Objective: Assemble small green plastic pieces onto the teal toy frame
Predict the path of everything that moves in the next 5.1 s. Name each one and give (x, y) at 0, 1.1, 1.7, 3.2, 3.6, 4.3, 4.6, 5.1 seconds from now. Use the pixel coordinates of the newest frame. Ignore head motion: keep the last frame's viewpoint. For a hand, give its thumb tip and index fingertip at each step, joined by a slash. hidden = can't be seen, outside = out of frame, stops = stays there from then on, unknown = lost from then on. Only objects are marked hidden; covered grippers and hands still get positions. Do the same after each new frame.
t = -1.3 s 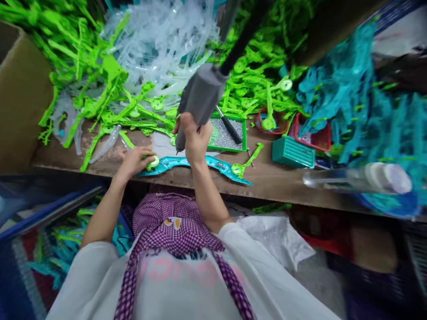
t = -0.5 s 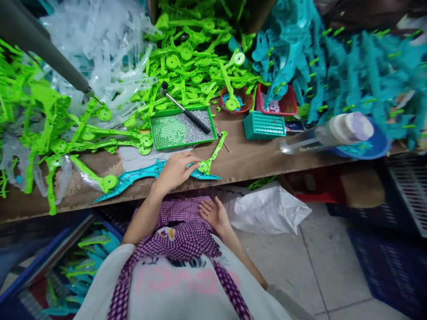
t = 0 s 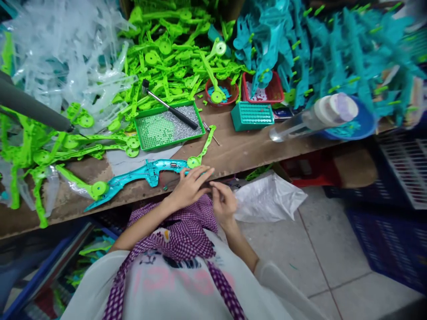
left hand: (208, 186)/(213, 171) (200, 177)/(198, 181) (191, 192)/(190, 196) (213, 149)/(213, 151) (210, 150)/(207, 136) (213, 146)/(210, 137) (208, 148)/(211, 137) (208, 148)/(211, 138)
right hand: (212, 191)/(211, 186) (193, 198)/(193, 203) (196, 169)/(192, 175) (217, 149)/(214, 152) (213, 136)/(214, 140) stops

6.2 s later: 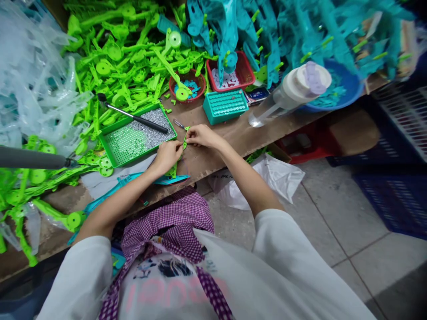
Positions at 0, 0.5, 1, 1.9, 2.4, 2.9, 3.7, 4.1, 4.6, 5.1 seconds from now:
green plastic arm with round hub: (183, 147) (184, 142) (183, 144) (180, 152) (177, 157) stops
left hand: (182, 146)/(185, 147) (185, 150)/(186, 148) (181, 154)/(183, 153) (175, 163)/(177, 160) (172, 161)/(176, 158) (174, 161)/(175, 160) (177, 161)/(173, 162) (177, 161)/(175, 160) stops
right hand: (186, 142)/(187, 142) (187, 142)/(187, 141) (185, 142)/(186, 140) (185, 143)/(186, 142) (185, 144)/(185, 143) (185, 144)/(184, 144) (185, 145)/(185, 144) (185, 144)/(184, 142) (180, 156)/(178, 156) (180, 153)/(181, 151)

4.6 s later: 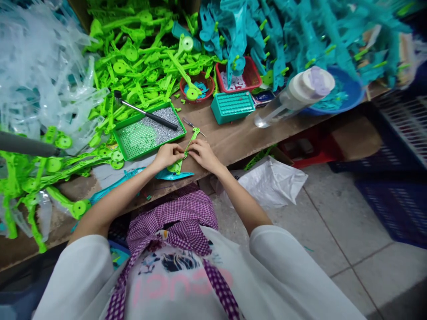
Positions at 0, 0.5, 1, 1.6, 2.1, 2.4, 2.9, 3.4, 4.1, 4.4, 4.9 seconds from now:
left hand: (185, 156)/(184, 153) (183, 156)/(185, 156) (184, 155)/(188, 154) (183, 156)/(187, 155) (182, 155)/(185, 154) (182, 155)/(185, 155) (181, 155)/(186, 153) (172, 164)/(180, 160) (173, 169)/(178, 164) stops
right hand: (189, 151)/(187, 152) (188, 149)/(189, 147) (191, 148)/(192, 146) (193, 144)/(192, 141) (192, 142)/(192, 140) (192, 141)/(192, 139) (185, 155)/(179, 150) (185, 154)/(179, 151) (181, 154)/(181, 152) (185, 155)/(179, 149) (185, 157)/(180, 154)

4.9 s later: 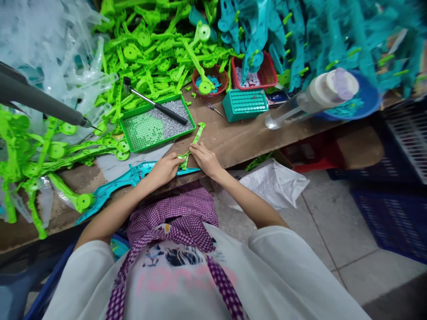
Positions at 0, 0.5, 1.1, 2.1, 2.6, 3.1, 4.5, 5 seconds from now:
left hand: (179, 164)/(186, 161) (179, 163)/(187, 161) (176, 166)/(183, 161) (169, 160)/(180, 158) (168, 161)/(181, 158) (168, 163)/(174, 159) (155, 164)/(165, 168) (156, 164)/(162, 169)
right hand: (192, 153)/(186, 150) (193, 152)/(187, 151) (191, 153)/(189, 151) (190, 153)/(190, 151) (182, 154)/(183, 154) (186, 157)/(176, 154) (185, 161)/(176, 161) (185, 160)/(176, 162)

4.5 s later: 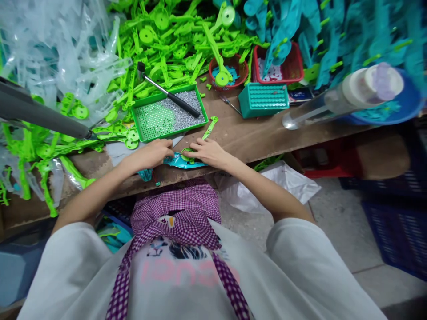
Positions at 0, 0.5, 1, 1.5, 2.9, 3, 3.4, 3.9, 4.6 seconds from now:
green plastic arm with round hub: (206, 136) (206, 135) (202, 140) (201, 141) (199, 143) (198, 144) (187, 144) stops
left hand: (164, 155)/(172, 160) (165, 155)/(170, 161) (168, 151)/(175, 156) (164, 153)/(172, 158) (157, 145)/(162, 138) (150, 155)/(153, 148) (140, 174)/(142, 166) (129, 190)/(131, 183) (154, 165)/(159, 158)
right hand: (193, 154)/(184, 154) (194, 154)/(184, 154) (176, 162)/(175, 159) (176, 162)/(176, 160) (203, 154)/(197, 143) (202, 151)/(198, 141) (143, 128)/(139, 123) (110, 101)/(115, 101) (237, 143)/(241, 141)

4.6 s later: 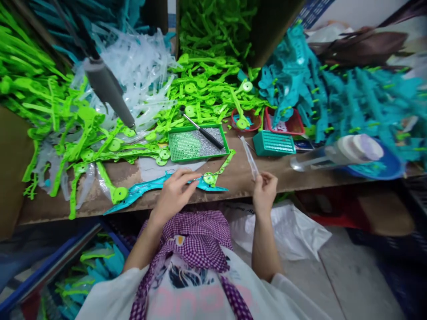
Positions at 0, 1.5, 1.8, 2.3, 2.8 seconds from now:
translucent plastic blade piece: (251, 160) (227, 166) (227, 165) (226, 166) (225, 168)
left hand: (198, 180)/(203, 175) (210, 191)/(212, 172) (210, 191)/(211, 172) (211, 191)/(218, 170) (210, 190)/(219, 175)
right hand: (259, 175)/(261, 174) (220, 169)/(227, 175) (221, 169)/(227, 179) (230, 168)/(229, 171) (233, 162)/(231, 153)

